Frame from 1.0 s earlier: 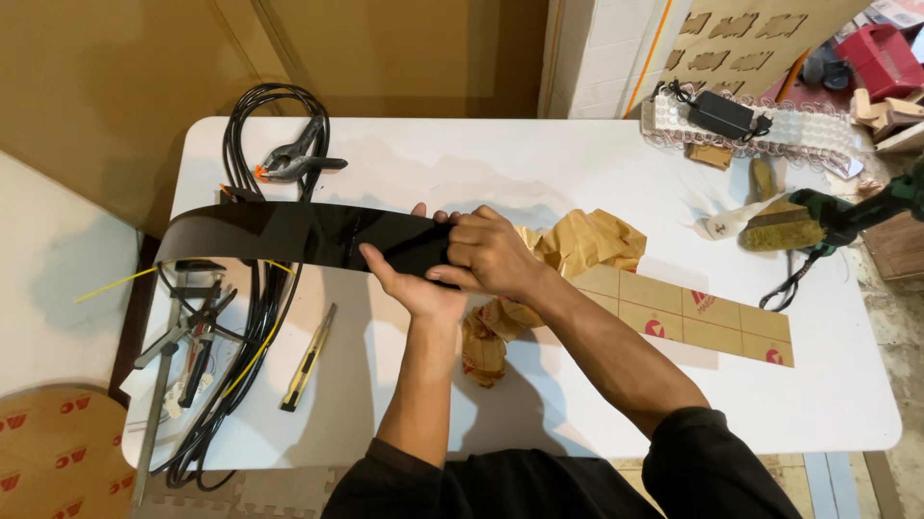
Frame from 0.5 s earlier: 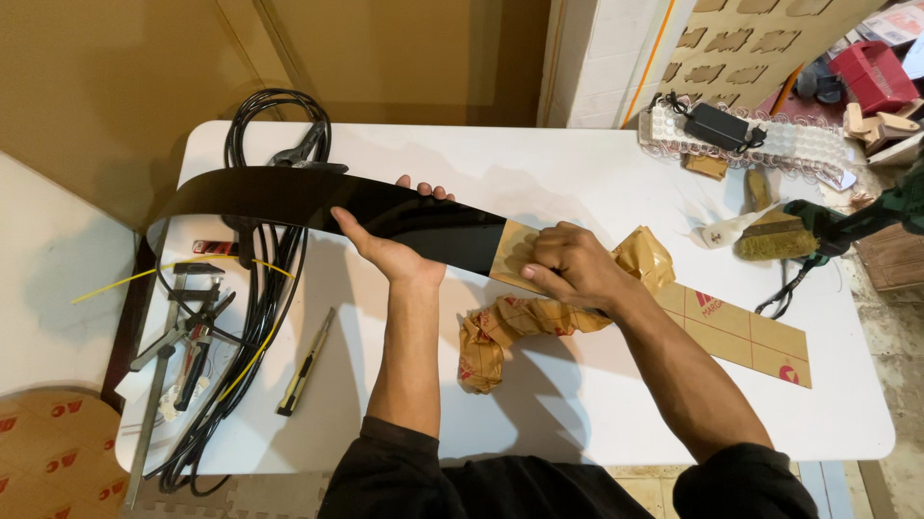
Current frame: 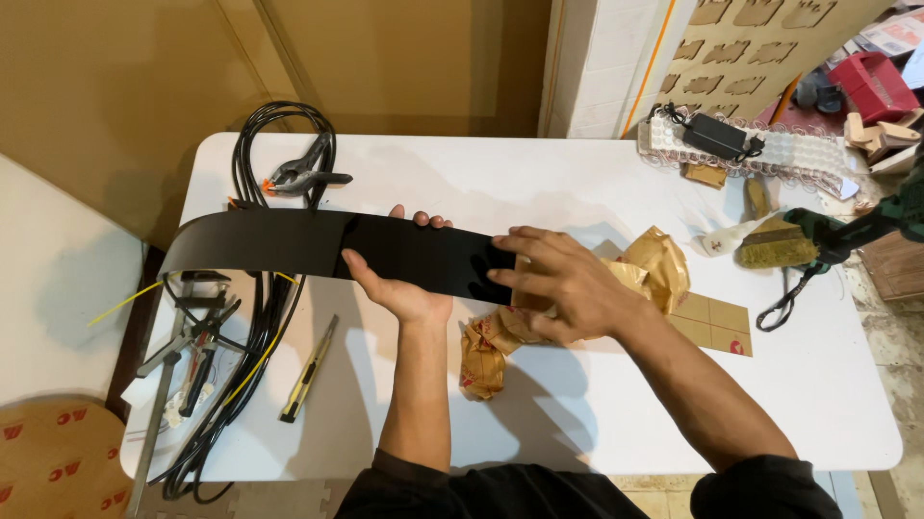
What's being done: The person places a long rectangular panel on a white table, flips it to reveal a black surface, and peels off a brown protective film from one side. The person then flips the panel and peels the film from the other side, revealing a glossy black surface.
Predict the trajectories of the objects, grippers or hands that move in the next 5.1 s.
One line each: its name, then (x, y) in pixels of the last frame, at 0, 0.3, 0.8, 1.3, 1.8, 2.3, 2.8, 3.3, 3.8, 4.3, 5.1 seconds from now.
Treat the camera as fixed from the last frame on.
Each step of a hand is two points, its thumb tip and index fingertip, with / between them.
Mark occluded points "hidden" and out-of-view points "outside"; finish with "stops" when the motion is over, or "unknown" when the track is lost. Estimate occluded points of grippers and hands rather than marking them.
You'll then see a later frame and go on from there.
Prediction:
long black acrylic panel: (390, 251) (396, 260) (394, 250) (393, 246) (368, 256) (329, 267) (314, 247) (290, 257) (295, 270) (273, 275) (242, 261)
brown protective paper film: (614, 281) (600, 279) (597, 278) (641, 280) (641, 282) (629, 287) (596, 278) (597, 273) (597, 291) (609, 284) (593, 271)
left hand: (342, 248)/(399, 209) (338, 263)/(398, 215) (415, 254)/(453, 223) (391, 234)/(434, 215) (337, 245)/(388, 215) (285, 272)/(344, 222) (437, 289)/(449, 246) (379, 277)/(404, 230) (331, 276)/(366, 231) (321, 280)/(353, 233) (407, 304)/(436, 240)
right hand: (512, 313)/(489, 279) (471, 304)/(508, 303) (481, 286)/(513, 295) (550, 293)/(589, 303) (614, 279)/(654, 294) (523, 309)/(512, 292) (456, 286)/(490, 291) (476, 289)/(507, 297) (572, 277)/(599, 303) (562, 329)/(532, 276) (437, 338)/(478, 318)

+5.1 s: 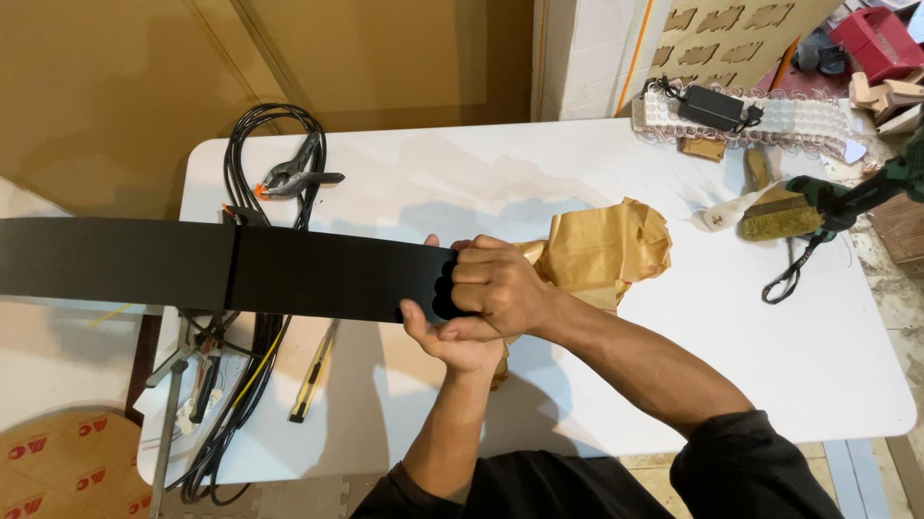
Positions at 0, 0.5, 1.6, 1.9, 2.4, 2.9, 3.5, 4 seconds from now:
long black acrylic panel: (238, 268) (231, 278) (211, 305) (220, 297) (237, 288) (243, 306) (230, 341) (248, 301)
brown protective paper film: (592, 257) (600, 256) (593, 263) (610, 268) (611, 283) (607, 272) (589, 272) (590, 278)
left hand: (406, 301)/(432, 235) (342, 286)/(383, 239) (304, 303)/(342, 252) (291, 301)/(337, 254) (275, 293)/(330, 246) (350, 317)/(374, 237) (391, 298)/(372, 253) (416, 279)/(401, 237)
right hand: (437, 334)/(479, 311) (501, 336)/(542, 319) (468, 344)/(508, 318) (495, 346)/(542, 323) (567, 317)/(605, 308) (500, 283)/(497, 261) (486, 272)/(511, 282) (577, 229)/(554, 270)

